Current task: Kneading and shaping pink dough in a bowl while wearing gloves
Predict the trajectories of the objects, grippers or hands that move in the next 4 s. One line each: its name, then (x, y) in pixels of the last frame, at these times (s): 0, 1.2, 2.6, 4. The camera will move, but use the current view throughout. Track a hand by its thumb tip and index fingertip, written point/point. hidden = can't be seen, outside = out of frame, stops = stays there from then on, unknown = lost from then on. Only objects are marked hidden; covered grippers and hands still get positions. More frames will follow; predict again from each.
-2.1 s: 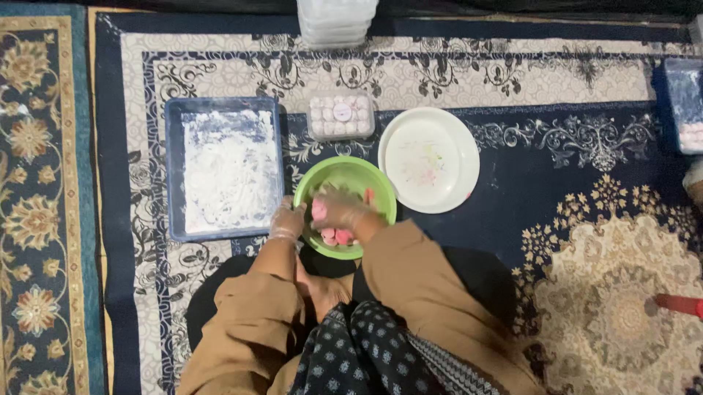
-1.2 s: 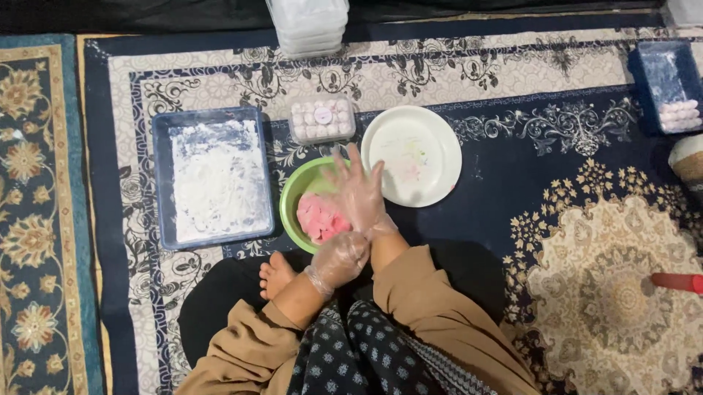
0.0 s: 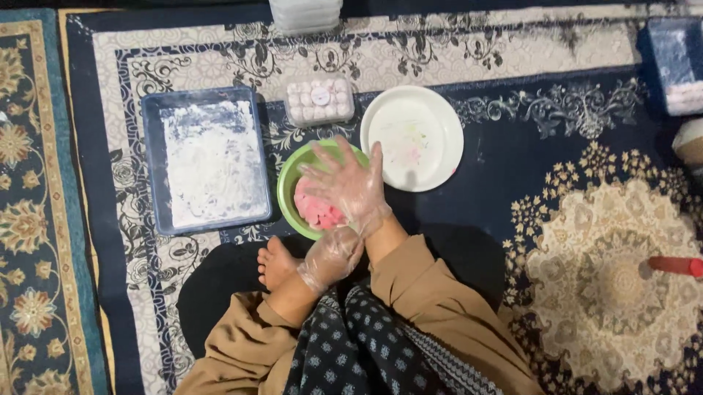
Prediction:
pink dough: (319, 204) (326, 205) (330, 196) (334, 211)
left hand: (361, 244)/(355, 243) (291, 202)/(288, 194) (289, 202)/(284, 202) (292, 200)/(287, 199)
right hand: (379, 141)/(334, 133) (314, 230)/(303, 215) (334, 220)/(333, 204) (322, 237)/(310, 225)

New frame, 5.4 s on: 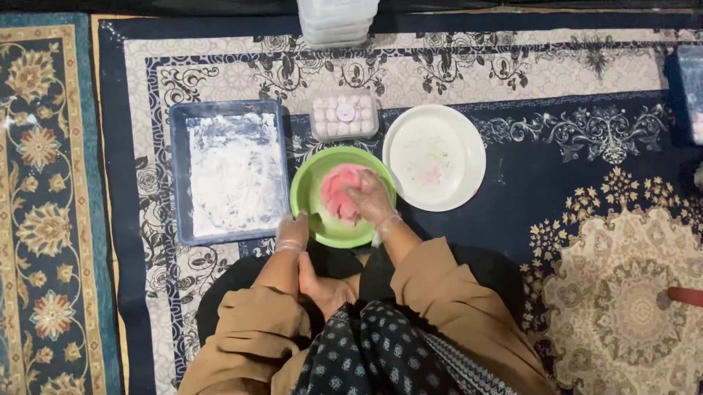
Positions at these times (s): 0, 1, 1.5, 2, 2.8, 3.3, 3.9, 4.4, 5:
pink dough: (344, 192) (344, 204) (337, 202) (334, 206) (336, 218) (337, 217) (342, 217) (332, 211) (351, 191)
left hand: (303, 211)/(296, 217) (315, 217)/(306, 207) (310, 215)/(295, 199) (313, 216)/(297, 199) (314, 214)/(303, 196) (314, 216)/(304, 197) (317, 215)/(306, 197) (313, 212)/(297, 208) (311, 216)/(305, 214)
right hand: (343, 194)/(352, 185) (355, 172)/(362, 175) (331, 170)/(334, 179) (313, 169)/(322, 177) (317, 201)/(322, 199) (320, 235)/(318, 208) (320, 227)/(316, 208) (316, 195)/(322, 203) (349, 213)/(349, 189)

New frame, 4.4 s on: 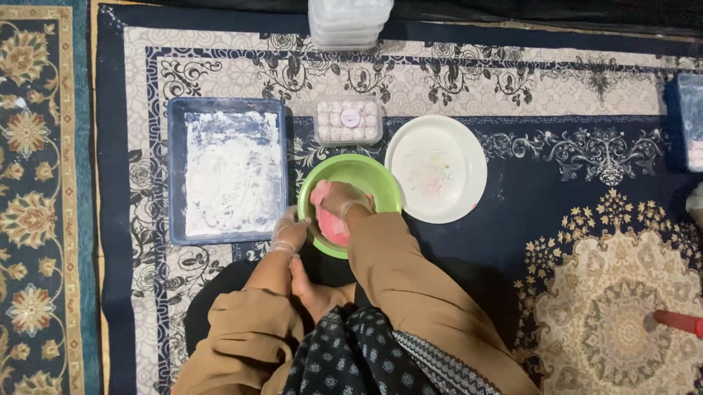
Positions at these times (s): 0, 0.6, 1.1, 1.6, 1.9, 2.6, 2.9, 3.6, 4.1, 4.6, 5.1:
pink dough: (332, 215) (353, 196) (354, 202) (338, 201) (335, 213) (346, 215) (345, 198) (360, 216) (367, 201) (350, 204) (350, 206)
left hand: (310, 214)/(294, 209) (309, 219)/(303, 216) (313, 220)/(306, 218) (315, 221)/(308, 220) (320, 222)/(312, 222) (351, 250)/(342, 193) (355, 213)/(350, 182) (347, 214)/(349, 191) (353, 220)/(357, 187) (330, 201)/(340, 197) (353, 237)/(351, 188)
right hand: (316, 198)/(322, 206) (350, 219)/(351, 194) (339, 244)/(343, 233) (341, 180)/(343, 170) (325, 223)/(325, 217) (340, 205)/(342, 199) (357, 187)/(354, 188) (371, 222)/(373, 211) (370, 204)/(377, 182) (343, 233)/(334, 226) (352, 234)/(360, 187)

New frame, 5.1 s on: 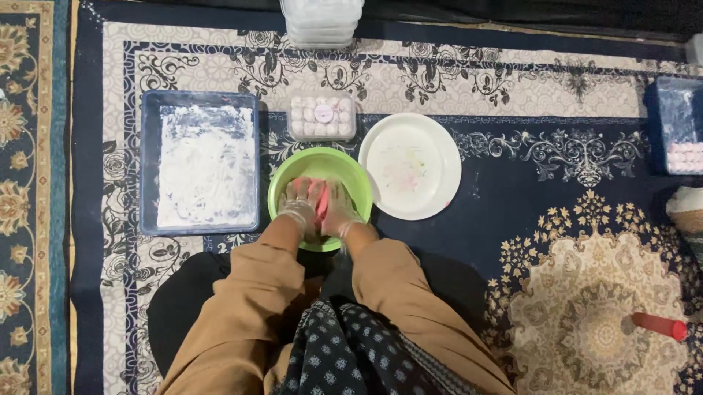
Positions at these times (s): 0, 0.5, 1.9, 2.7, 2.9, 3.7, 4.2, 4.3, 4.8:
pink dough: (317, 202) (318, 200) (323, 197) (318, 202) (316, 199) (328, 213) (354, 215) (350, 207) (332, 192)
left hand: (319, 233)/(319, 184) (318, 202)/(323, 178) (321, 186)/(326, 182) (329, 225)/(304, 183) (319, 226)/(305, 191) (321, 200)/(316, 187) (325, 212)/(316, 187) (327, 219)/(314, 186) (317, 177)/(310, 176)
right hand: (321, 230)/(330, 184) (309, 205)/(320, 197) (292, 228)/(291, 221) (309, 185)/(325, 175) (302, 210)/(318, 174) (331, 227)/(334, 209) (370, 234)/(366, 215) (366, 224)/(374, 203) (300, 232)/(313, 216)

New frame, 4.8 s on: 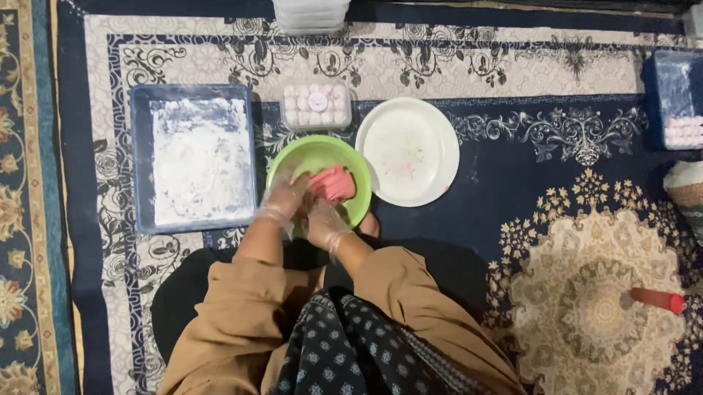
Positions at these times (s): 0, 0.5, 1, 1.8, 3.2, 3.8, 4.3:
pink dough: (330, 184) (331, 185) (321, 193) (333, 205) (342, 191) (322, 194) (327, 198)
left hand: (314, 170)/(306, 169) (316, 182)/(317, 181) (333, 223)/(310, 179) (325, 210)/(312, 181) (339, 222)/(339, 172) (324, 206)/(313, 173) (309, 195)/(307, 176)
right hand: (299, 225)/(311, 208) (353, 184)/(353, 171) (340, 205)/(321, 177) (336, 216)/(337, 202) (337, 217)/(345, 177) (322, 203)/(318, 187) (320, 221)/(331, 209)

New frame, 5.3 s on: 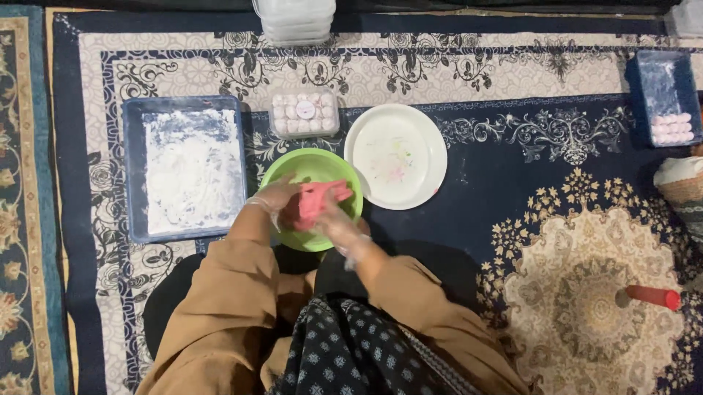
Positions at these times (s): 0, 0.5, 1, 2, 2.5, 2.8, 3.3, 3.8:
pink dough: (317, 201) (322, 195) (310, 196) (327, 214) (324, 205) (309, 199) (320, 203) (316, 197)
left hand: (306, 187)/(299, 174) (316, 215)/(315, 183) (312, 238)/(297, 189) (303, 205)/(300, 178) (320, 209)/(306, 175) (279, 181)/(278, 164) (318, 235)/(312, 187) (307, 208)/(300, 178)
right hand: (308, 215)/(313, 185) (320, 208)/(317, 206) (321, 170)/(324, 178) (334, 236)/(332, 217) (338, 219)/(340, 193) (294, 236)/(292, 230) (330, 190)/(346, 183) (296, 200)/(310, 189)

